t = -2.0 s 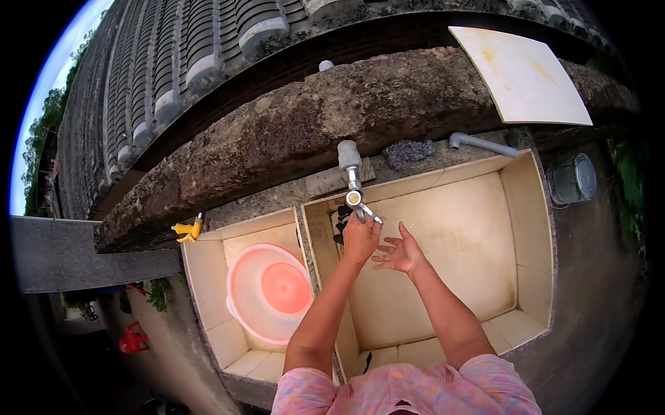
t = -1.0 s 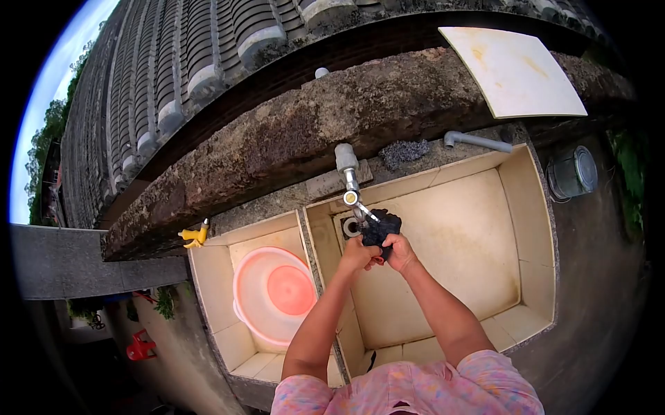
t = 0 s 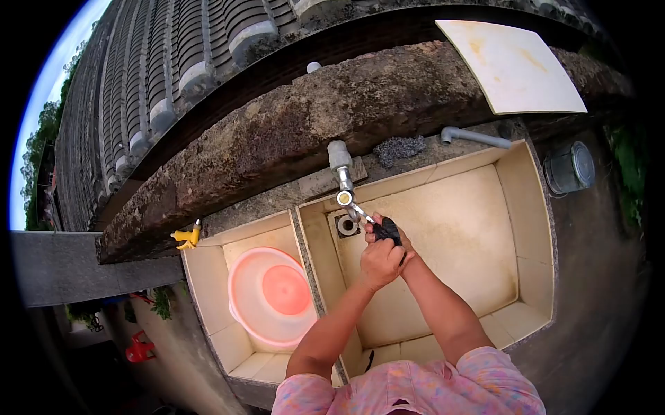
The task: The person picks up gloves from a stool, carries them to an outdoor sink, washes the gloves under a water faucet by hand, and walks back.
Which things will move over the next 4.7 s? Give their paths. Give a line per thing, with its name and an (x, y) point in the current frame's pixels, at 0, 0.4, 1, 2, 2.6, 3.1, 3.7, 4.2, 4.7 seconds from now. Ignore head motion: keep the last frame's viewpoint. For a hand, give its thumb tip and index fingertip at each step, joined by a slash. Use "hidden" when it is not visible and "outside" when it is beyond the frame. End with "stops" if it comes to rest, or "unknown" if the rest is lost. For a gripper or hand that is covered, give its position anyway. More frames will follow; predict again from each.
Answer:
dark work glove: (389, 227) (377, 227) (371, 234) (355, 225) (369, 233) (350, 224) (359, 237) (373, 230) (358, 232)
dark work glove: (390, 233) (380, 229) (374, 236) (363, 229) (379, 233) (389, 233) (378, 241) (377, 237) (364, 233)
left hand: (403, 247)/(394, 247) (368, 226)/(368, 221) (353, 212)/(351, 214) (338, 215)/(347, 218) (353, 232)/(358, 241) (347, 221)/(349, 230) (353, 223)/(353, 228) (377, 239)/(377, 236) (341, 213)/(344, 219)
right hand: (381, 216)/(373, 217) (396, 207)/(378, 218) (388, 211)/(374, 219) (393, 218)/(384, 230) (380, 240)/(367, 225) (374, 247)/(375, 242) (377, 230)/(373, 226) (382, 225)/(370, 229) (378, 237)/(375, 234)

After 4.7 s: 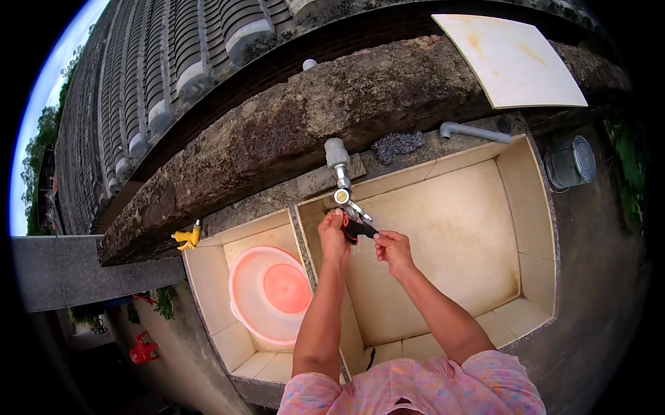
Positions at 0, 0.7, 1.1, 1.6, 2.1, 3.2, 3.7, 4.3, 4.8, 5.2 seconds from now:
dark work glove: (357, 229) (382, 234) (369, 231) (384, 247) (376, 234) (375, 228) (372, 225) (371, 227) (355, 231) (386, 229)
dark work glove: (364, 230) (390, 238) (374, 233) (384, 251) (379, 236) (376, 235) (374, 231) (373, 234) (358, 238) (391, 231)
left hand: (340, 211)/(343, 217) (405, 243)/(395, 248) (347, 210)/(349, 211) (383, 217)/(375, 224) (404, 233)/(395, 240) (361, 232)/(354, 229) (369, 233)/(369, 233) (364, 238)/(369, 231) (357, 222)/(354, 218) (398, 237)/(390, 236)
right hand: (377, 234)/(375, 231) (376, 212)/(372, 222) (381, 213)/(369, 217) (380, 212)/(370, 220) (379, 213)/(370, 224) (374, 223)/(367, 223) (378, 218)/(363, 225) (376, 222)/(364, 227) (386, 229)/(377, 236) (384, 212)/(378, 220)

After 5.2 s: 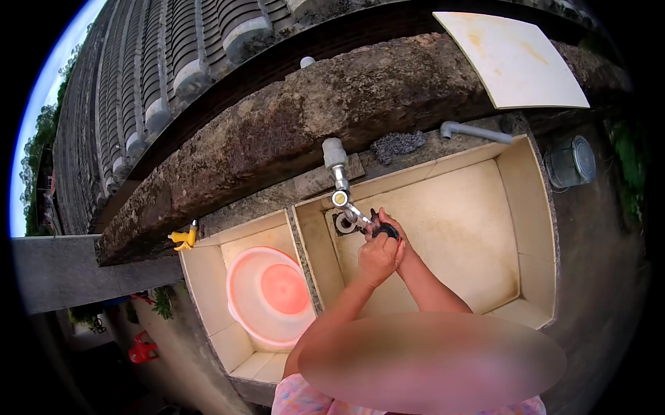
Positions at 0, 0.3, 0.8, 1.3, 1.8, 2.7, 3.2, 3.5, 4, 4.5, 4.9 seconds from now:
dark work glove: (386, 230) (369, 228) (381, 256) (421, 294) (449, 315) (411, 314) (385, 316) (395, 323) (383, 313) (384, 298) (364, 269)
dark work glove: (390, 232) (373, 232) (381, 264) (418, 298) (447, 321) (409, 318) (383, 321) (395, 328) (383, 320) (384, 306) (372, 272)
left hand: (397, 239)/(389, 238) (348, 210)/(347, 215) (378, 230)/(371, 237) (429, 283)/(422, 279) (439, 352)/(447, 342) (404, 331)/(400, 337) (386, 332)/(384, 322) (391, 336)/(393, 326) (375, 319)/(384, 318) (378, 313)/(387, 313) (357, 268)/(359, 264)
right hand: (383, 213)/(377, 221) (384, 211)/(370, 215) (389, 235)/(384, 245) (439, 271)/(428, 275) (445, 302)/(438, 304) (402, 311)/(401, 310) (381, 314)/(378, 313) (395, 310)/(387, 312) (390, 301)/(379, 313) (384, 294)/(374, 297) (385, 264)/(370, 267)

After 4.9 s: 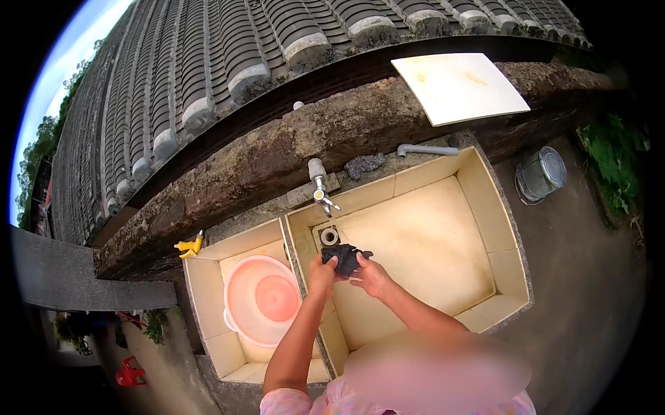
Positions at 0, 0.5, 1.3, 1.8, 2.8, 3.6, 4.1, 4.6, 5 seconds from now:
dark work glove: (341, 258) (337, 217) (356, 231) (343, 228) (344, 231) (356, 254) (363, 282) (374, 271) (371, 281)
dark work glove: (348, 260) (339, 221) (362, 235) (348, 228) (349, 233) (360, 256) (369, 288) (385, 280) (374, 281)
left hand: (335, 255)/(337, 254) (345, 227)/(340, 230) (368, 235)/(362, 239) (333, 220)/(333, 224) (340, 221)/(338, 219) (353, 275)/(361, 265) (359, 271)/(359, 260) (341, 264)/(366, 250) (380, 250)/(373, 265)
right hand: (358, 253)/(347, 259) (359, 211)/(351, 224) (354, 216)/(348, 222) (360, 207)/(345, 213) (344, 203)/(343, 203) (378, 242)/(361, 266) (379, 274)/(360, 280) (388, 262)/(370, 264) (363, 298)/(363, 290)

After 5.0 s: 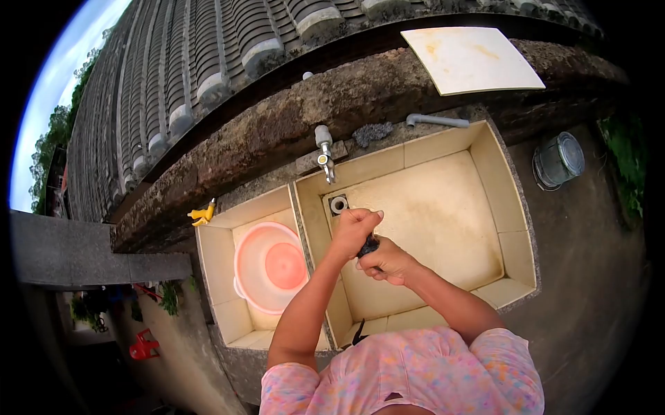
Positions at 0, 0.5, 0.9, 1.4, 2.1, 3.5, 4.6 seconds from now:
dark work glove: (368, 246) (374, 266) (375, 247) (383, 258) (364, 284) (279, 353) (271, 357)
dark work glove: (371, 246) (375, 267) (380, 250) (392, 255) (388, 279) (306, 346) (310, 351)
left hand: (379, 216)/(371, 230) (376, 246)/(374, 253) (360, 232)/(369, 229) (365, 259)/(374, 255) (348, 295)/(349, 282) (281, 369)/(278, 364) (267, 364)/(260, 359)
right hand: (359, 263)/(360, 255) (366, 271)/(374, 263) (372, 266)/(383, 235) (388, 271)/(392, 242) (401, 277)/(387, 265) (302, 360)/(307, 356) (310, 361)/(304, 352)

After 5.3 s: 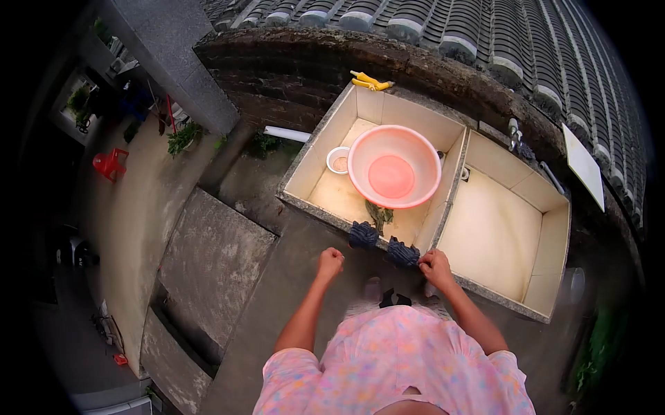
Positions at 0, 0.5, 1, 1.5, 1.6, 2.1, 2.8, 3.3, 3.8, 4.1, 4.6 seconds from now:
left hand: (344, 257)/(342, 256) (320, 317)/(314, 314) (350, 374)/(348, 376) (309, 384)/(313, 387) (294, 387)/(299, 390) (244, 365)/(247, 368) (186, 343)/(188, 345) (127, 264)/(131, 264) (130, 267)/(131, 270) (123, 253)/(123, 256) (108, 186)/(110, 187)
right hand: (424, 267)/(421, 261) (466, 252)/(466, 246) (377, 335)/(372, 329) (356, 312)/(360, 305) (351, 315)/(356, 305) (266, 302)/(272, 292) (186, 258)/(191, 256) (166, 232)/(172, 224) (152, 188)/(155, 188) (136, 183)/(138, 183) (126, 182)/(129, 182)

